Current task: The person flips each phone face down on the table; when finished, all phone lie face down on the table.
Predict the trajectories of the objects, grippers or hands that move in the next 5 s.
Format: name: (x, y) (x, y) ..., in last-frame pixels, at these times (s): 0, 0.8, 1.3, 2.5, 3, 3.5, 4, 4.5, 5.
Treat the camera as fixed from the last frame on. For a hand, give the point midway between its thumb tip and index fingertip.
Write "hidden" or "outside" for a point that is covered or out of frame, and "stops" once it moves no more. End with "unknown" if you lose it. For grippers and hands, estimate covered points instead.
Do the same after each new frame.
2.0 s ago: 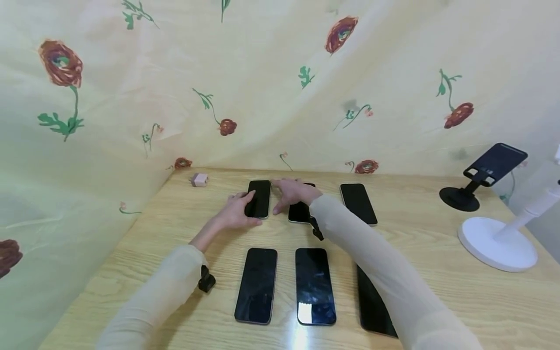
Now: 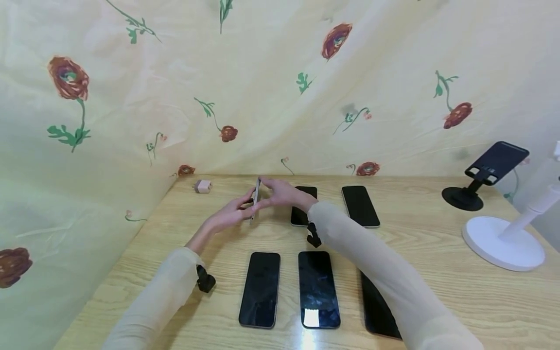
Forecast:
white smartphone: (255, 198) (251, 199) (249, 200) (244, 205) stops
left hand: (266, 195) (258, 197) (252, 199) (244, 210) (247, 210) (250, 213) (252, 207) (305, 212) (313, 214)
right hand: (266, 191) (260, 197) (258, 203) (257, 211) (257, 212) (258, 213) (281, 202) (325, 199) (323, 205)

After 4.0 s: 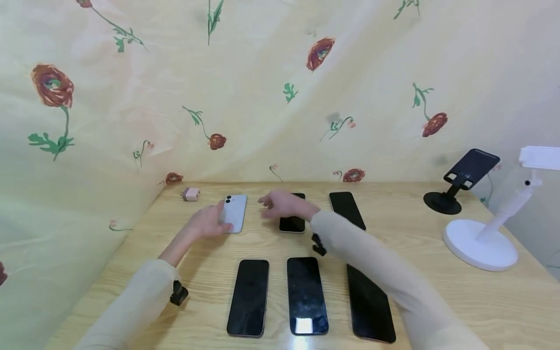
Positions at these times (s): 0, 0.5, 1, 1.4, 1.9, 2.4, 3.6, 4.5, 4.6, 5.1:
white smartphone: (292, 213) (292, 213) (292, 213) (292, 213) (293, 213) (293, 212) (288, 206) (283, 207) stops
left hand: (240, 213) (293, 217) (301, 219) (302, 220) (303, 220) (303, 219) (298, 202) (293, 201) (291, 201) (287, 202)
right hand: (269, 208) (313, 205) (310, 211) (310, 211) (310, 211) (310, 209) (298, 195) (292, 197) (291, 199) (288, 202)

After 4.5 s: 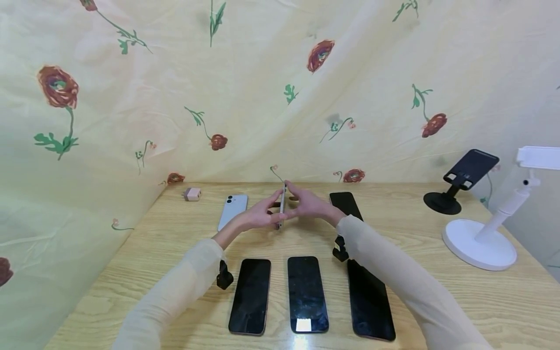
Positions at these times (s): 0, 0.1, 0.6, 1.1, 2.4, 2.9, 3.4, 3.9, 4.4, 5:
left hand: (293, 201) (292, 201) (287, 202) (283, 204) (280, 216) (282, 220) (285, 224) (308, 213) (352, 219) (356, 222)

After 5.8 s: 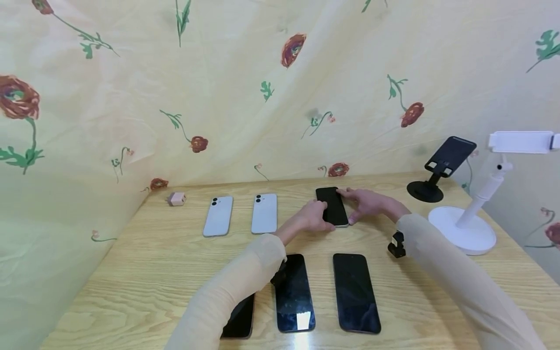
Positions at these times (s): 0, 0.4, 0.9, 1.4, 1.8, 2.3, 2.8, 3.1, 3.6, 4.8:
white smartphone: (333, 207) (332, 206) (331, 203) (327, 199) (326, 199) (325, 201) (320, 202) (319, 203) stops
left hand: (340, 217) (340, 215) (339, 212) (337, 208) (339, 204) (339, 198) (332, 197) (331, 198) (327, 199) (320, 210)
right hand: (351, 206) (352, 204) (350, 200) (343, 195) (340, 194) (338, 194) (330, 193) (328, 194) (327, 197) (328, 208)

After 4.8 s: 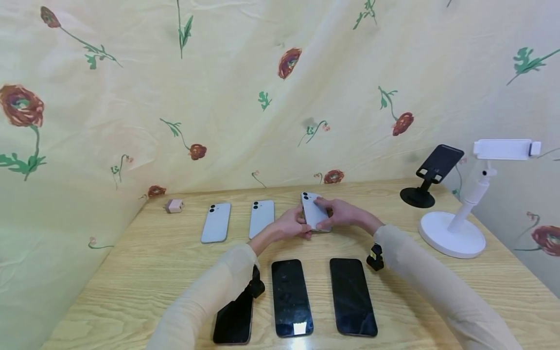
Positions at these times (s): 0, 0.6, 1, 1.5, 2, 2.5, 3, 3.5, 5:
pink smartphone: (235, 314) (235, 314) (235, 314) (235, 314) (235, 314) (235, 314) (226, 304) (225, 304) (215, 295)
left hand: (317, 215) (318, 222) (302, 223) (233, 297) (237, 310) (240, 314) (240, 313) (239, 312) (230, 303)
right hand: (324, 213) (324, 214) (326, 213) (283, 254) (256, 290) (253, 294) (254, 294) (252, 293) (231, 284)

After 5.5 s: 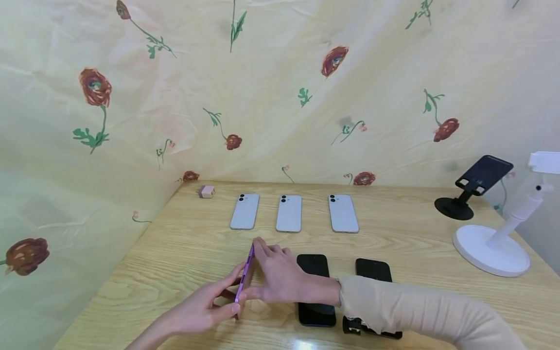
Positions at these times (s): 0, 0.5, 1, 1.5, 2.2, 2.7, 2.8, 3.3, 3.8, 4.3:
pink smartphone: (245, 279) (241, 280) (237, 279) (233, 279) stops
left hand: (252, 283) (247, 282) (241, 283) (235, 284) (227, 290) (227, 294) (227, 295) (252, 278) (317, 297) (324, 301)
right hand: (254, 268) (252, 269) (250, 272) (248, 276) (246, 284) (245, 287) (245, 287) (291, 264) (342, 280) (338, 286)

